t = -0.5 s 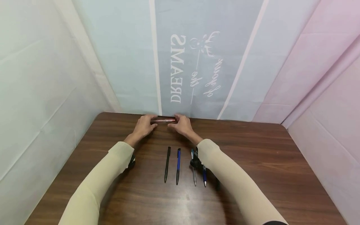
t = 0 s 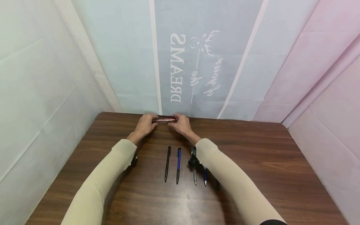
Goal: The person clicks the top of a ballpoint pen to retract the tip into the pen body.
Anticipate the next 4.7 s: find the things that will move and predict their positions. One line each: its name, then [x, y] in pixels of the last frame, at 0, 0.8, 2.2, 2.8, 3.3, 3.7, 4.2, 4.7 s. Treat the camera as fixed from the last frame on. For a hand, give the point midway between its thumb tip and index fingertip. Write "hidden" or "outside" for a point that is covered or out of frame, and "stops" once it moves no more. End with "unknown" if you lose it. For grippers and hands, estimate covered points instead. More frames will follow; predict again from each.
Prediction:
red and white ballpoint pen: [164, 120] [165, 121] [171, 119] [170, 122] [171, 123] [171, 126] [169, 128] [168, 129]
left hand: [159, 120] [160, 122] [168, 123] [172, 125] [174, 127] [173, 130] [172, 132] [171, 132]
right hand: [173, 119] [173, 121] [178, 114] [177, 110] [175, 111] [173, 114] [172, 116] [171, 118]

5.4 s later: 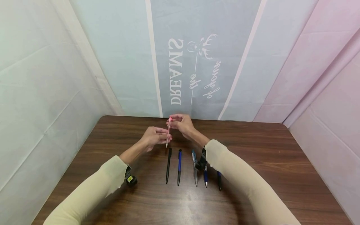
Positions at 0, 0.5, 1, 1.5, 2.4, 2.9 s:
red and white ballpoint pen: [168, 132] [167, 132] [164, 137] [160, 144] [158, 157] [158, 162]
left hand: [171, 135] [169, 136] [166, 142] [162, 148] [161, 162] [161, 167]
right hand: [170, 121] [170, 121] [166, 126] [163, 132] [161, 146] [161, 150]

